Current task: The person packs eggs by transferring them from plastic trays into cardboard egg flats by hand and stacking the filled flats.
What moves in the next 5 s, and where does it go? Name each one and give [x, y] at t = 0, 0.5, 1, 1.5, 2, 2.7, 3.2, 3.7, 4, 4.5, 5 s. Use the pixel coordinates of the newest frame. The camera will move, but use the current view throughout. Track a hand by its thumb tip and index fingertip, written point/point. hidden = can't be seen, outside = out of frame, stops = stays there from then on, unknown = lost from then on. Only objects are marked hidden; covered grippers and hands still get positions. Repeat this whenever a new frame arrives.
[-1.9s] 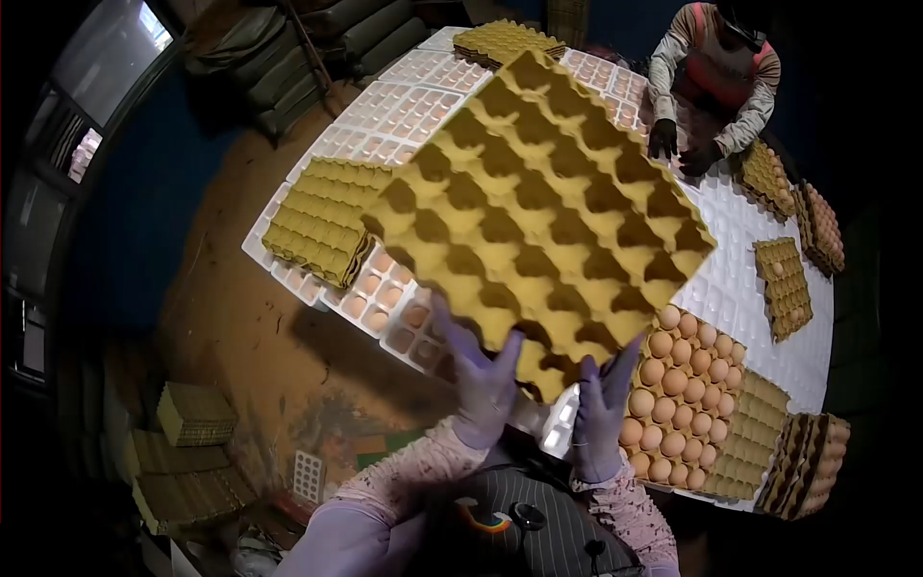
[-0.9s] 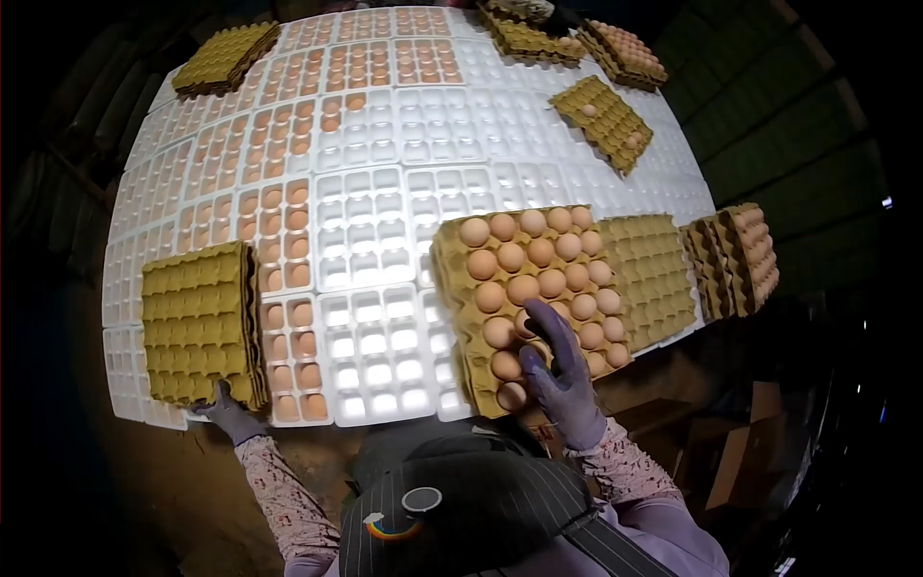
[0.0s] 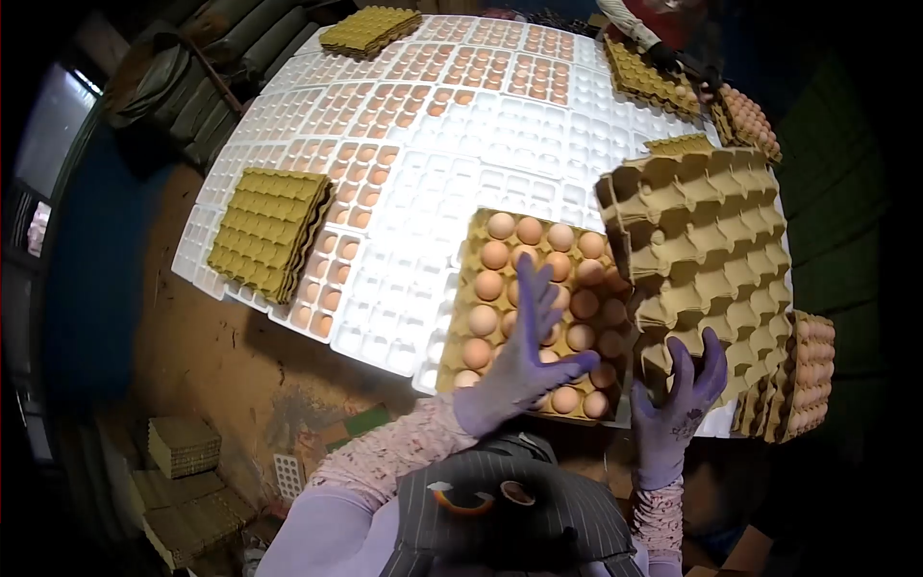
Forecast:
pale olive cardboard egg flat: [702, 267] [230, 214] [271, 231] [261, 223] stops
handful of brown eggs: hidden hidden hidden hidden [493, 255] [391, 309] [343, 335] [360, 324] stops
handful of brown eggs: hidden hidden hidden [539, 225] [554, 243] [545, 304] [415, 353] [397, 347] stops
handful of brown eggs: hidden hidden hidden hidden hidden hidden hidden hidden hidden [437, 326] [456, 361]
handful of brown eggs: hidden hidden hidden hidden hidden hidden hidden hidden hidden [540, 341] [514, 364]
left hand: [593, 362]/[527, 259] [209, 265]/[201, 260] [246, 272]/[216, 273] [503, 234]/[517, 212] [499, 257]/[492, 230] [347, 273]/[401, 292] [342, 348]/[347, 324] [377, 302]/[381, 274] [405, 302]/[413, 273] [463, 330]/[459, 317] [462, 398]/[468, 366]
right hand: [642, 389]/[674, 341] [377, 353]/[365, 296] [406, 342]/[403, 292] [543, 216]/[537, 202] [554, 236]/[538, 229] [541, 287]/[526, 283] [399, 356]/[403, 344] [389, 312]/[392, 283] [451, 335]/[446, 307] [513, 366]/[528, 344] [505, 393]/[512, 371]

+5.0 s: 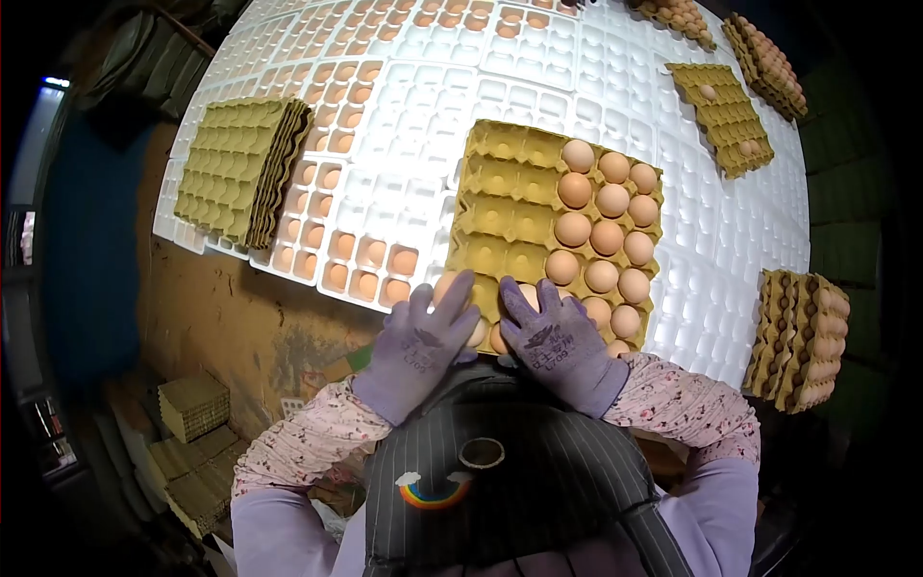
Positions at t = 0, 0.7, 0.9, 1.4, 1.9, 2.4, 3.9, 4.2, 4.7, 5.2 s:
handful of brown eggs: [456, 306] [321, 210] [337, 204] hidden hidden hidden hidden hidden hidden hidden
handful of brown eggs: [525, 309] [392, 223] [377, 209] [381, 180] hidden hidden hidden hidden hidden hidden
handful of brown eggs: hidden hidden hidden hidden [653, 141] [699, 172] [419, 135] [423, 139] [429, 146] [429, 146]
handful of brown eggs: hidden hidden hidden hidden [580, 165] [565, 194] [382, 141] stops
handful of brown eggs: hidden hidden hidden hidden hidden hidden hidden hidden [656, 226] [688, 262]
left hand: [464, 351]/[470, 313] [335, 231]/[333, 203] [349, 205]/[352, 180] [404, 176]/[405, 144] [584, 161]/[594, 134] [586, 192]/[575, 162] [386, 102]/[392, 85] [427, 112]/[432, 87] [574, 238]/[597, 210] [572, 282]/[565, 242]
right hand: [515, 343]/[522, 317] [403, 233]/[401, 209] [373, 233]/[372, 206] [386, 187]/[392, 159] [668, 128]/[656, 120] [699, 164]/[685, 147] [410, 122]/[419, 102] [401, 119]/[410, 97] [664, 218]/[656, 198] [710, 260]/[696, 232]

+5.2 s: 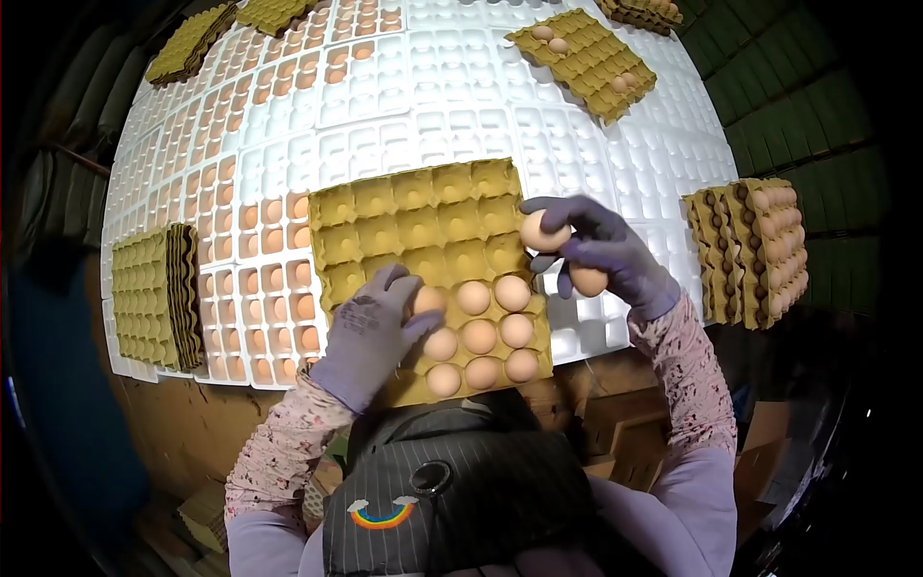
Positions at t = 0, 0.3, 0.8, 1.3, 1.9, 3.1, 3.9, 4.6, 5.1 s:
handful of brown eggs: [560, 248] [535, 266] [479, 235] [296, 172] [300, 163] hidden hidden hidden hidden
handful of brown eggs: [425, 301] [448, 275] [327, 273] [235, 179] [251, 176] hidden hidden hidden hidden
handful of brown eggs: hidden hidden hidden hidden hidden [445, 384] [217, 214] [227, 108] hidden
handful of brown eggs: hidden hidden hidden hidden hidden [543, 340] [287, 190] [287, 87] hidden
left hand: [435, 320]/[417, 283] [474, 310]/[467, 277] [293, 253]/[339, 252] [240, 174]/[236, 157] [284, 140]/[277, 119] [464, 399]/[459, 357] [221, 217]/[216, 204] [230, 102]/[229, 94] [210, 150]/[196, 134]
right hand: [565, 250]/[543, 221] [535, 282]/[532, 257] [451, 200]/[432, 208] [266, 179]/[268, 173] [297, 122]/[295, 102] [527, 384]/[527, 357] [273, 179]/[287, 171] [278, 88]/[279, 78] [384, 91]/[385, 65]

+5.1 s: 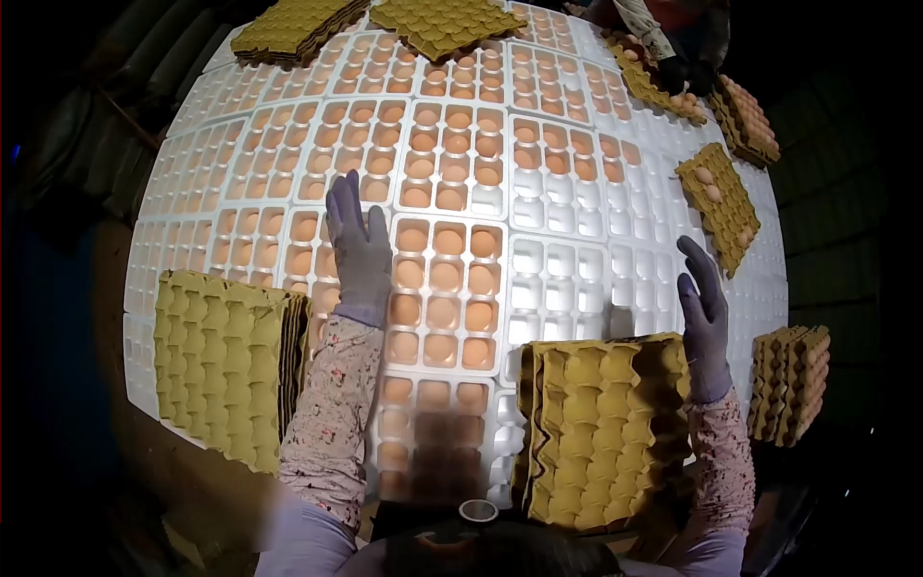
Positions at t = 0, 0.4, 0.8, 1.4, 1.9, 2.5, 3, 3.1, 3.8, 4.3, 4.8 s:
yellow cardboard egg flat: [609, 430] [623, 433] [207, 377] [215, 384] stops
stack of filled egg flats: hidden hidden [612, 451] [601, 420] [618, 426] [745, 401] [735, 398] stops
handful of brown eggs: hidden hidden hidden hidden hidden hidden [742, 366] [736, 365] [739, 391] [718, 428] [507, 509]
handful of brown eggs: hidden hidden hidden hidden hidden hidden hidden hidden [764, 388] [757, 401] [586, 492]
left hand: [376, 210]/[351, 174] [576, 497]/[538, 454] [254, 481]/[213, 474] [379, 445]/[369, 408] [607, 462]/[589, 433] [737, 412]/[722, 406] [735, 375]/[742, 353] [728, 371]/[738, 350] [745, 397]/[741, 376] [733, 422]/[719, 414] [531, 520]/[513, 502]
right hand: [684, 280]/[683, 244] [701, 450]/[697, 415] [716, 448]/[716, 408] [686, 409]/[658, 402] [696, 412]/[660, 407] [787, 396]/[771, 386] [768, 386]/[771, 369] [745, 368]/[751, 348] [777, 397]/[767, 389] [773, 406]/[762, 402] [593, 515]/[594, 492]

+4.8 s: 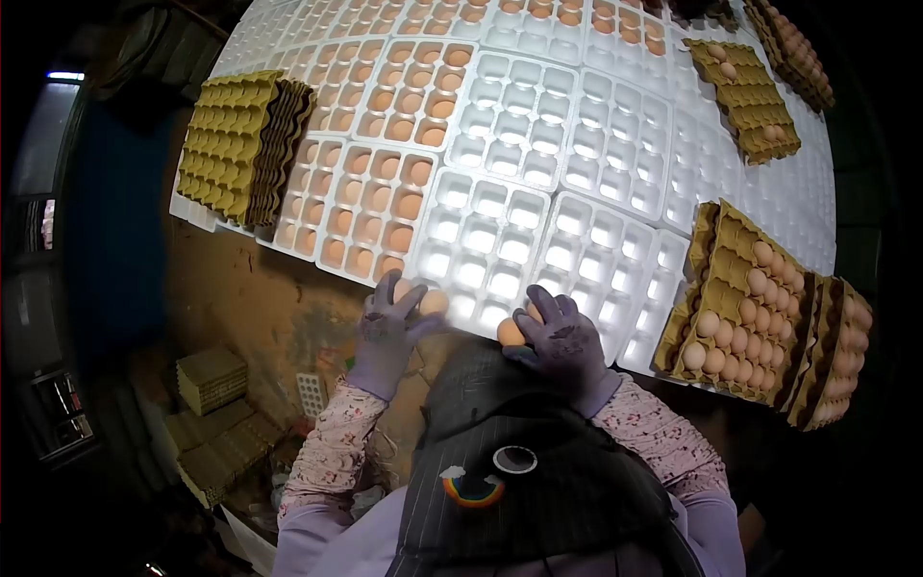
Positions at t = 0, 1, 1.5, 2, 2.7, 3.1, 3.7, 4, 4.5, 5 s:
handful of brown eggs: [418, 299] [448, 271] [448, 271] [448, 271] [448, 271] hidden hidden hidden hidden hidden
handful of brown eggs: [519, 325] [498, 306] [488, 297] [488, 297] [488, 297] [488, 297] hidden hidden hidden hidden
handful of brown eggs: hidden [717, 325] [717, 317] [765, 287] [689, 273] [427, 214] hidden hidden hidden hidden
handful of brown eggs: hidden hidden [728, 358] [784, 263] [762, 306] [520, 228] [527, 207] hidden hidden hidden
handful of brown eggs: hidden hidden hidden hidden hidden hidden hidden [777, 280] [801, 273] [814, 273]
handful of brown eggs: hidden hidden hidden hidden hidden hidden hidden hidden [833, 306] [809, 286]
left hand: [439, 322]/[426, 290] [568, 274]/[581, 240] [721, 298]/[720, 300] [765, 305]/[771, 286] [689, 245]/[692, 270] [439, 233]/[431, 202] [501, 188]/[506, 157] [679, 228]/[695, 207] [789, 275]/[784, 260] [798, 269]/[802, 249]
right hand: [512, 347]/[520, 315] [720, 349]/[737, 324] [724, 370]/[730, 353] [776, 276]/[784, 262] [772, 304]/[748, 289] [514, 255]/[512, 226] [541, 225]/[535, 188] [722, 338]/[731, 316] [820, 291]/[820, 274] [795, 283]/[800, 276]

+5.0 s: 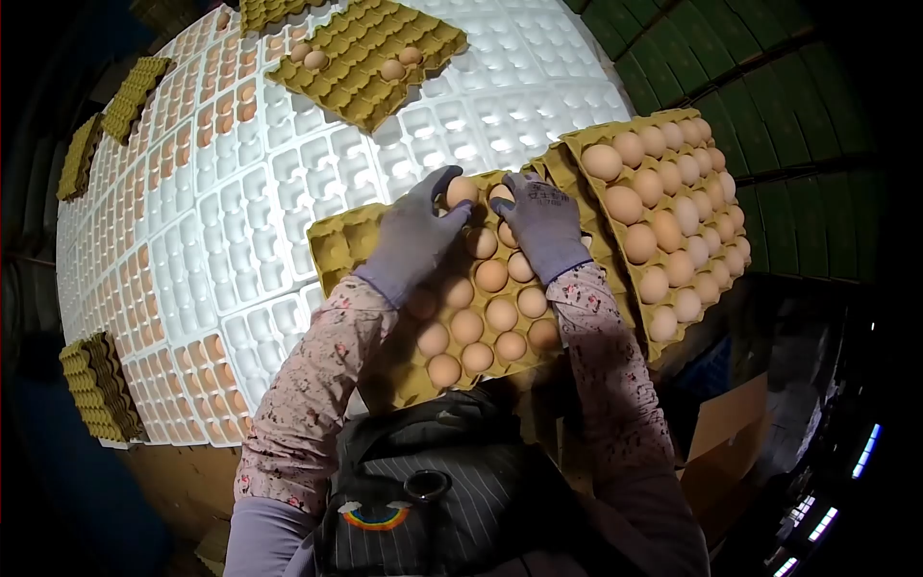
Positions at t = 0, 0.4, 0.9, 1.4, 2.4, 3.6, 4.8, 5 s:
handful of brown eggs: [460, 195] [446, 203] [293, 357] [153, 337] [166, 312] [166, 312] [166, 312] hidden
handful of brown eggs: [503, 198] [549, 220] [513, 228] [198, 309] [194, 307] [194, 307] [194, 307] hidden
handful of brown eggs: hidden hidden hidden hidden hidden [459, 282] [196, 355] [144, 305]
handful of brown eggs: hidden hidden hidden hidden hidden hidden [237, 337] [179, 283]
left hand: [454, 202]/[453, 168] [478, 234]/[465, 204] [264, 332]/[322, 332] [165, 344]/[155, 330] [226, 304]/[222, 275] [453, 299]/[457, 249] [177, 348]/[202, 336] [140, 308]/[144, 299]
right hand: [493, 205]/[509, 184] [555, 207]/[544, 163] [501, 245]/[504, 217] [193, 328]/[187, 310] [337, 367]/[334, 339] [524, 300]/[519, 284] [225, 329]/[240, 316] [179, 300]/[182, 273]

